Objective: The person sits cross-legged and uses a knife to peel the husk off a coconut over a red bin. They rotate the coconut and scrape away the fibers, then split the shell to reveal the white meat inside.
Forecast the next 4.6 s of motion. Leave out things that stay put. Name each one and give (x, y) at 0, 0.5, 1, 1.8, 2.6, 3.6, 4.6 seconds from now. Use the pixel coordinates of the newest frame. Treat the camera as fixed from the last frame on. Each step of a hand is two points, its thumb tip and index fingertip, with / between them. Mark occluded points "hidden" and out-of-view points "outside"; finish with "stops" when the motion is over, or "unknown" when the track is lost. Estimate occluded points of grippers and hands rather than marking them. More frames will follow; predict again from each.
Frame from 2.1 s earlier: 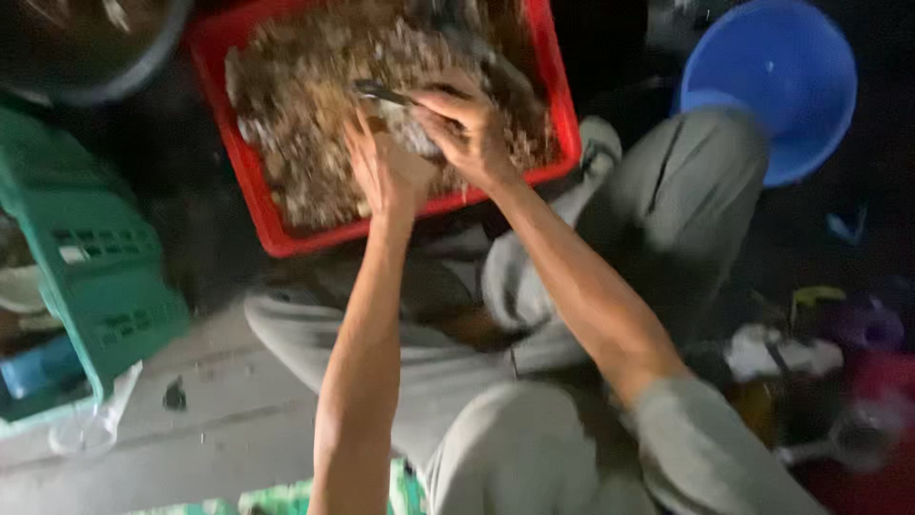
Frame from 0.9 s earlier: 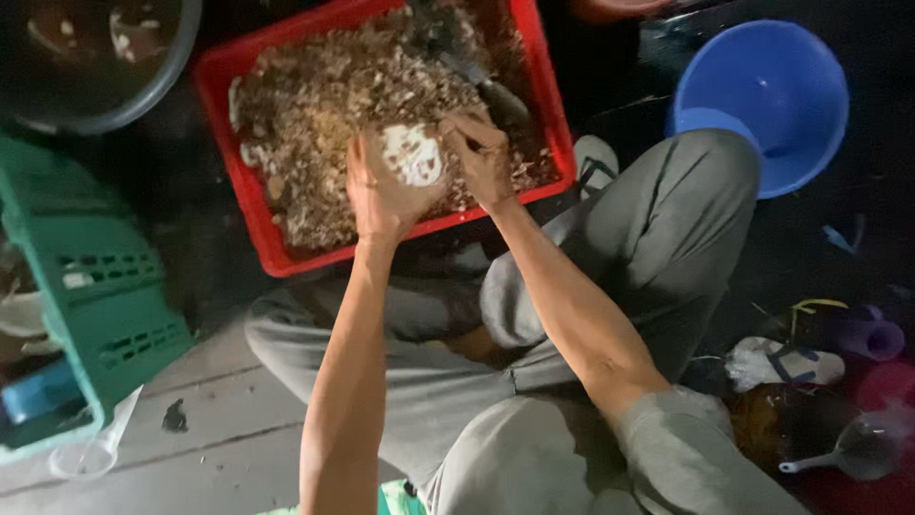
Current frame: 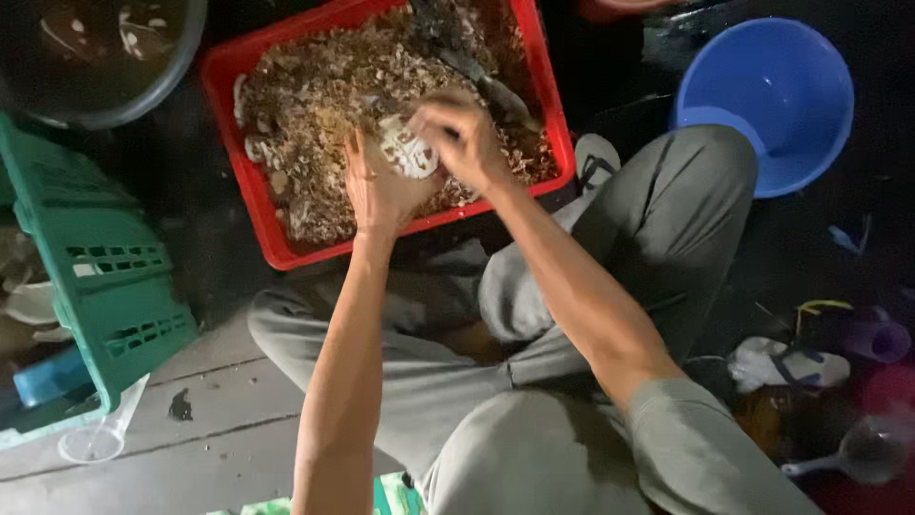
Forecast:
peeled white coconut: (409, 149) (406, 153) (403, 169) (399, 149) (394, 163) (380, 143) (393, 153)
small dark peeling knife: (400, 110) (418, 104) (460, 99) (429, 96) hidden hidden (430, 110)
left hand: (429, 186)/(353, 132) (428, 180)/(356, 116) (433, 204)/(360, 121) (423, 189)/(361, 135) (409, 198)/(375, 130) (377, 160)/(339, 107) (373, 163)/(359, 127)
right hand: (407, 139)/(405, 126) (430, 141)/(420, 135) (469, 118)/(463, 105) (445, 127)/(439, 118) (423, 208)/(406, 111) (482, 78)/(473, 66) (455, 4)/(439, 7)

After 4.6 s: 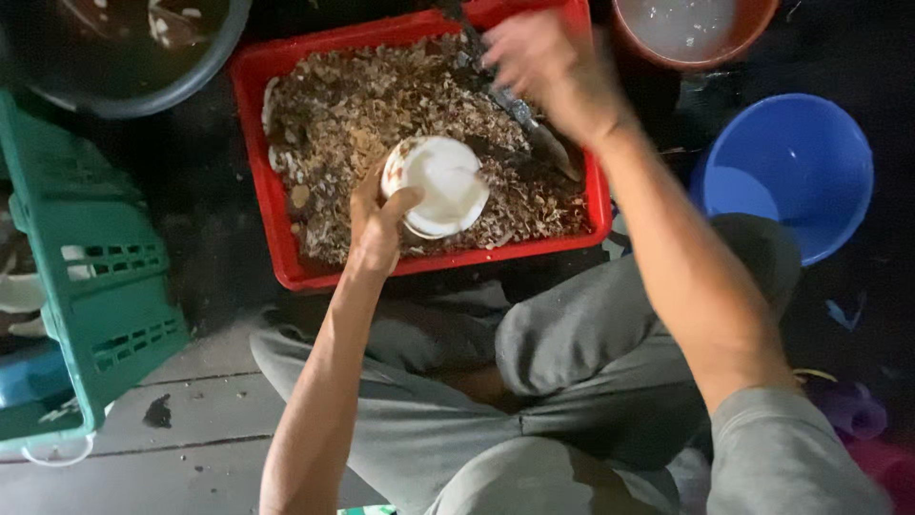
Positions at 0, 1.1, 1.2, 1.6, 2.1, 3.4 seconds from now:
peeled white coconut: (436, 186) (433, 200) (433, 184) (417, 195) (356, 199) (433, 139)
left hand: (416, 196)/(403, 152) (409, 205)/(412, 165) (404, 182)/(392, 140) (388, 194)/(399, 155) (352, 180)/(328, 172) (407, 159)/(391, 131)
right hand: (529, 51)/(508, 47) (443, 191)/(434, 165) (445, 169)/(441, 142) (450, 180)/(442, 151) (620, 32)/(614, 39) (433, 137)/(436, 121)

